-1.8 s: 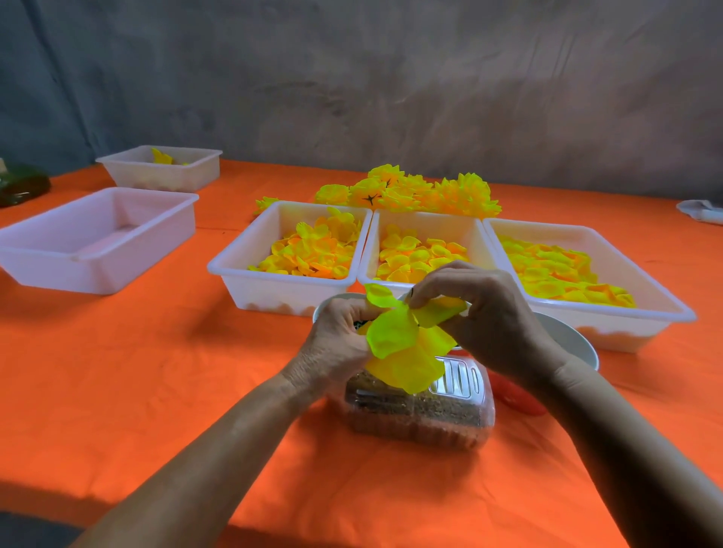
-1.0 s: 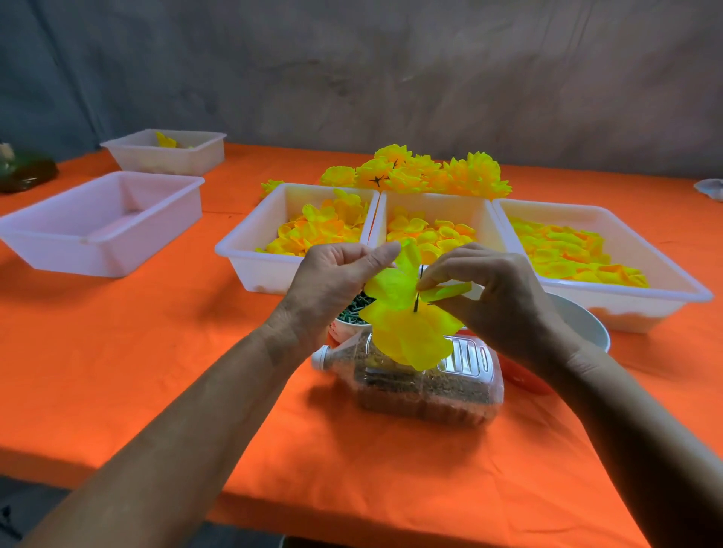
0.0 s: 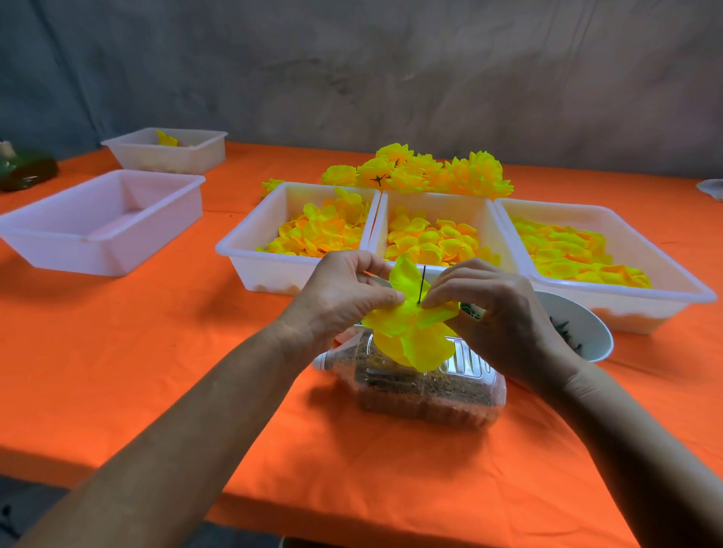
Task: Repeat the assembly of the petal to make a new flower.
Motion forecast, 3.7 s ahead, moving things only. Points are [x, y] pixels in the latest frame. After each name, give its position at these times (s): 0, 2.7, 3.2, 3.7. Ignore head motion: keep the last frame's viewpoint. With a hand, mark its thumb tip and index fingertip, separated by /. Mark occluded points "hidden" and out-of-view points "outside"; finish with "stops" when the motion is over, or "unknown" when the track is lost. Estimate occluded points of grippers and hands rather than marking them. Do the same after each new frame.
yellow fabric petal layer: [412, 307] [427, 328] stops
left hand: [402, 300]/[401, 279] [429, 301]/[410, 311] stops
right hand: [431, 311]/[423, 305] [502, 262]/[500, 266] [542, 265]/[548, 243] [575, 243]/[575, 244]

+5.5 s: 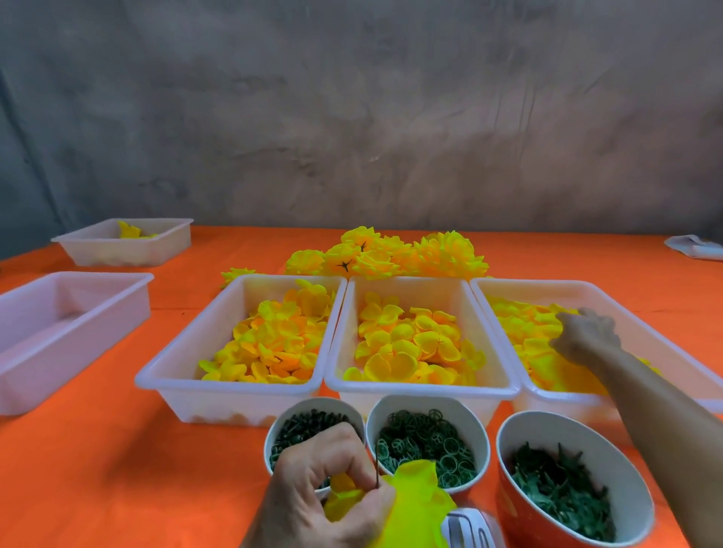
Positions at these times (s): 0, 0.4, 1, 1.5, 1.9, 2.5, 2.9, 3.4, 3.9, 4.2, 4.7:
yellow fabric petal layer: hidden hidden [404, 520] [398, 531] [401, 531] [378, 523] [379, 517] stops
yellow fabric petal layer: hidden hidden [558, 367] [543, 343] [539, 342] [538, 332] [541, 326] [526, 329] [527, 346] [516, 338] [502, 341]

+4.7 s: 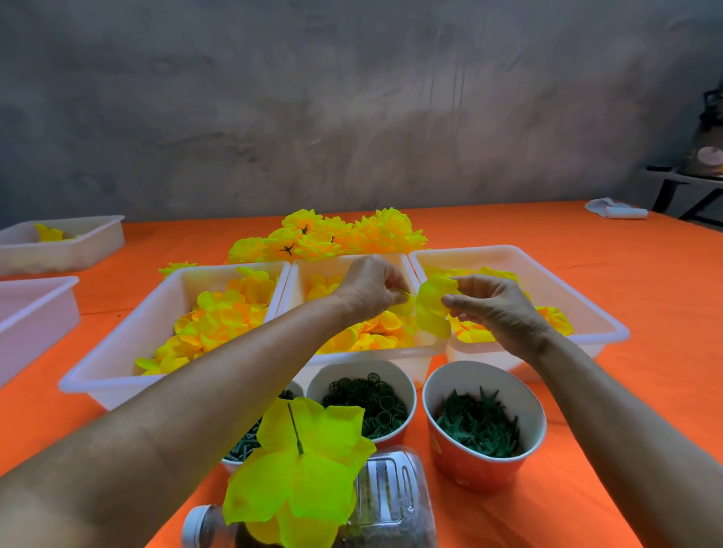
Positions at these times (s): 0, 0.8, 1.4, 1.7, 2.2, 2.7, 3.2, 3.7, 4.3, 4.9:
yellow fabric petal layer: [427, 303] [382, 285] [361, 259] [347, 267] [334, 338] [309, 365] [284, 383] [282, 390] [290, 399] [293, 425]
left hand: [405, 296]/[407, 289] [371, 272]/[368, 275] [346, 277]/[346, 270] [339, 294]/[340, 283] [265, 370]/[257, 359] [293, 434]/[273, 426] [299, 420]/[290, 428] [301, 421]/[291, 433] [287, 420]/[288, 423] [271, 380]/[256, 389]
right hand: [444, 300]/[440, 284] [469, 302]/[473, 291] [369, 272]/[361, 265] [348, 280]/[340, 262] [331, 342]/[324, 335] [314, 378]/[300, 361] [294, 414]/[276, 385] [290, 418]/[278, 396] [295, 412]/[288, 388] [300, 410]/[294, 389]

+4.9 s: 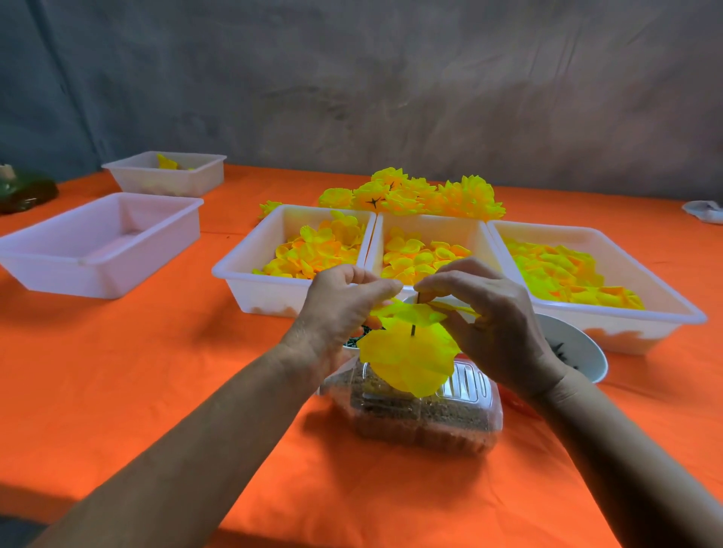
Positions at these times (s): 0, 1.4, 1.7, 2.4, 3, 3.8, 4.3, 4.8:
yellow fabric petal layer: [413, 312] [411, 343] [411, 344] [410, 345] [410, 346] [412, 359] [413, 360] [423, 350]
left hand: [400, 278]/[385, 285] [396, 320]/[387, 288] [396, 325]/[388, 291] [395, 332]/[393, 297] [401, 327]/[408, 307] [414, 341]/[405, 333] [421, 344]/[425, 332] [426, 340]/[425, 332]
right hand: [425, 299]/[419, 285] [435, 331]/[431, 330] [438, 335]/[429, 332] [423, 332]/[422, 343] [415, 330]/[416, 336] [412, 342]/[410, 333] [430, 344]/[416, 324] [525, 367]/[536, 375]

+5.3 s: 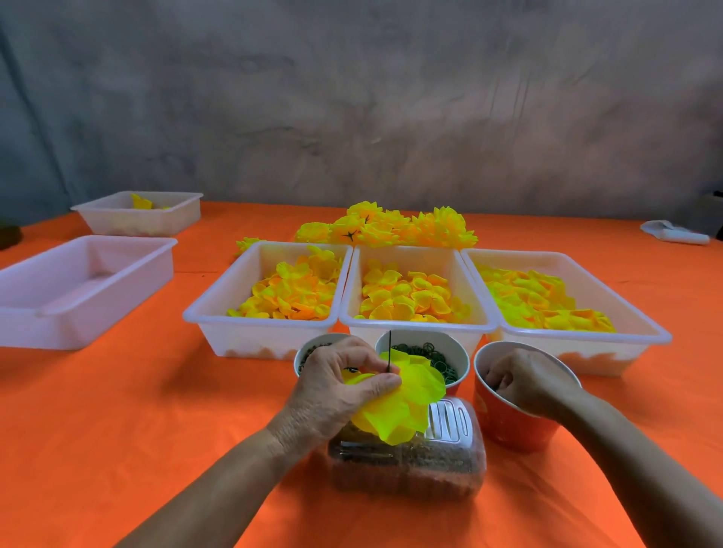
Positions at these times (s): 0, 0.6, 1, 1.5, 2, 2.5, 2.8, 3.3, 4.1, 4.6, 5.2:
yellow fabric petal layer: [400, 391] [401, 393] [400, 393] [400, 391] [399, 396] [395, 397] [395, 402] [394, 405] stops
green plastic star-shaped calyx: hidden hidden hidden [437, 324] [393, 330] [385, 329] [384, 339] [386, 349] [386, 374] stops
left hand: [402, 379]/[401, 373] [404, 380]/[400, 376] [404, 379]/[401, 376] [400, 379]/[398, 375] [401, 377]/[400, 371] [401, 375]/[399, 369] [401, 375]/[398, 370] [401, 374]/[397, 368] [393, 381]/[389, 363] [390, 374]/[386, 361] [386, 366]/[387, 361]
right hand: [494, 388]/[495, 401] [514, 376]/[511, 372] [532, 370]/[515, 361] [436, 332]/[438, 319] [392, 329]/[396, 322] [390, 325]/[387, 316] [388, 335]/[386, 325] [390, 350]/[393, 342] [388, 375]/[385, 367] [382, 371]/[379, 364] [383, 367]/[384, 366]

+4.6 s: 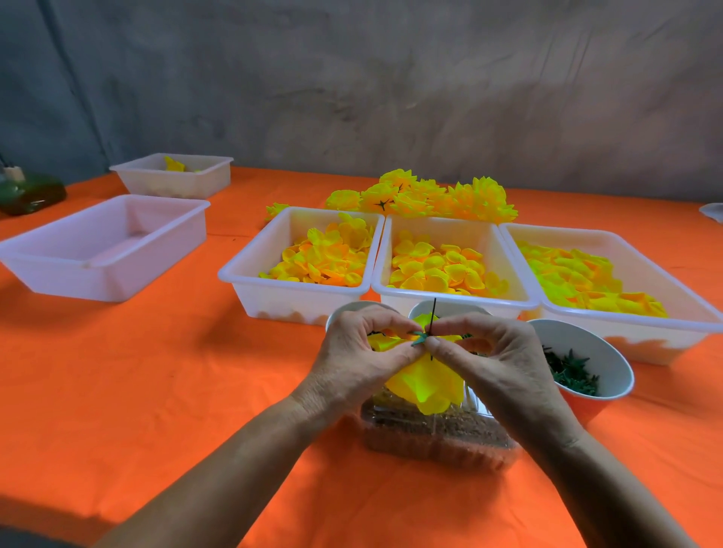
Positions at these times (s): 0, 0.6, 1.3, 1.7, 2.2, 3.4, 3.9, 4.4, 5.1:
left hand: [428, 343]/[424, 329] [425, 334]/[426, 329] [423, 347]/[419, 347] [424, 344]/[424, 333] [428, 351]/[423, 339] unknown
right hand: [421, 338]/[420, 331] [422, 335]/[424, 334] [422, 352]/[427, 344] [430, 350]/[423, 341] [423, 354]/[418, 340] unknown

